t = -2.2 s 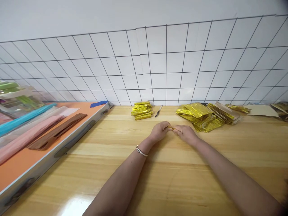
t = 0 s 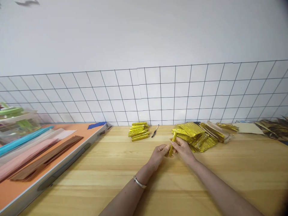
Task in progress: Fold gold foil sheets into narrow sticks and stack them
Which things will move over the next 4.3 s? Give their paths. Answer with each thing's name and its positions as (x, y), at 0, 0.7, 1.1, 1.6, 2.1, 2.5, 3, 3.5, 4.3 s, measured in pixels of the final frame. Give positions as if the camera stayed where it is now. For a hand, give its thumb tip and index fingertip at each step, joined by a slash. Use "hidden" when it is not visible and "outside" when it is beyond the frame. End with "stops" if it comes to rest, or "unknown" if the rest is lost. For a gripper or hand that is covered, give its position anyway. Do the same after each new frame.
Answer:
gold foil sheet: (172, 146) (171, 144) (170, 144) (170, 144) (171, 145) (171, 145) (167, 145) (166, 147) (166, 149)
left hand: (169, 147)/(172, 152) (168, 146)/(168, 146) (168, 148)/(168, 145) (168, 147)/(169, 144) (169, 148)/(170, 145) (170, 148)/(171, 146) (166, 145)/(163, 136) (162, 142)/(163, 139) (163, 141)/(163, 139)
right hand: (173, 142)/(171, 141) (174, 141)/(172, 139) (172, 142)/(172, 141) (172, 142)/(171, 142) (174, 143)/(175, 136) (174, 145)/(174, 136) (172, 147)/(170, 138) (172, 149)/(169, 139) (170, 150)/(167, 141)

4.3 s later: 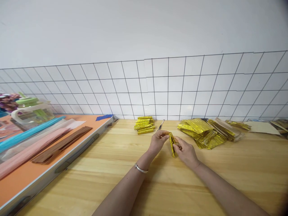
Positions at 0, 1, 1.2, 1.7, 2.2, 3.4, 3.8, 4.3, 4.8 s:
right hand: (176, 145)/(174, 136) (176, 146)/(173, 137) (176, 146)/(173, 138) (175, 147)/(172, 139) (175, 147)/(172, 139) (175, 147)/(171, 140) (175, 147)/(171, 140) (176, 146)/(172, 140) (175, 148)/(170, 141)

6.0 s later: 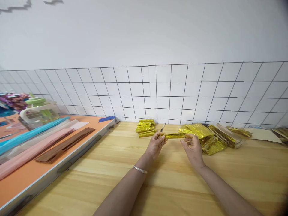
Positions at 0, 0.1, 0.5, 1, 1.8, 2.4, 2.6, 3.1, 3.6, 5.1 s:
gold foil sheet: (174, 136) (175, 136) (176, 138) (177, 141) (177, 149) (181, 152) stops
left hand: (164, 137)/(163, 135) (165, 137)/(164, 135) (168, 141)/(166, 138) (173, 143)/(170, 144) (179, 146)/(178, 142) (180, 149)/(180, 146) (179, 148)/(179, 146) (177, 148)/(179, 146) (174, 147)/(178, 145) (173, 147)/(179, 145)
right hand: (183, 140)/(186, 135) (184, 140)/(186, 136) (185, 139)/(185, 137) (184, 141)/(183, 140) (182, 146)/(182, 147) stops

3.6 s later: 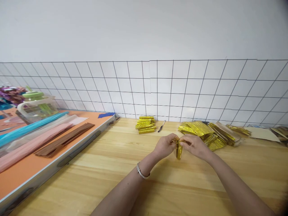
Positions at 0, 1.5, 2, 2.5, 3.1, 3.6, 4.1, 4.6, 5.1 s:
left hand: (174, 144)/(179, 142) (174, 143)/(179, 142) (175, 143)/(179, 142) (176, 143)/(180, 142) (176, 143)/(180, 146) (176, 144)/(180, 146) (180, 144)/(177, 143) stops

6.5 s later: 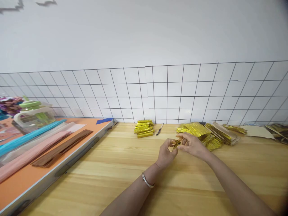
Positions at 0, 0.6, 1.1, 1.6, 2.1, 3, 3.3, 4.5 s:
gold foil sheet: (176, 144) (176, 144) (176, 148) (176, 145) (174, 145) (175, 143) (176, 142) (175, 152)
left hand: (178, 148)/(176, 146) (177, 149)/(175, 145) (178, 151)/(178, 148) (178, 150)/(178, 146) (177, 150)/(176, 142) (177, 145)/(174, 143) (179, 146)/(178, 139) (176, 141)/(180, 148)
right hand: (179, 146)/(177, 139) (179, 146)/(177, 145) (182, 147)/(182, 149) (181, 146)/(179, 145) (182, 145)/(179, 144) (179, 142)/(180, 143) (181, 141)/(181, 142) (179, 144)/(179, 143)

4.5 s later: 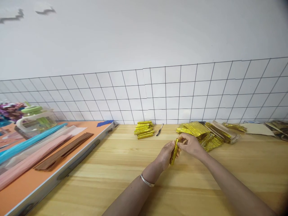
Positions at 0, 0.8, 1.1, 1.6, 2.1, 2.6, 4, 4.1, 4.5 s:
gold foil sheet: (175, 152) (175, 152) (174, 150) (173, 147) (175, 146) (175, 141) stops
left hand: (175, 140)/(179, 147) (177, 142)/(179, 147) (175, 142)/(178, 144) (174, 143)/(175, 140) (178, 145)/(178, 138) (177, 144)/(175, 134) (178, 147)/(176, 136) stops
right hand: (179, 144)/(178, 143) (179, 143)/(179, 142) (178, 141)/(177, 137) (176, 142)/(174, 136) (177, 140)/(176, 136) (179, 140)/(178, 138) (177, 143)/(179, 145) stops

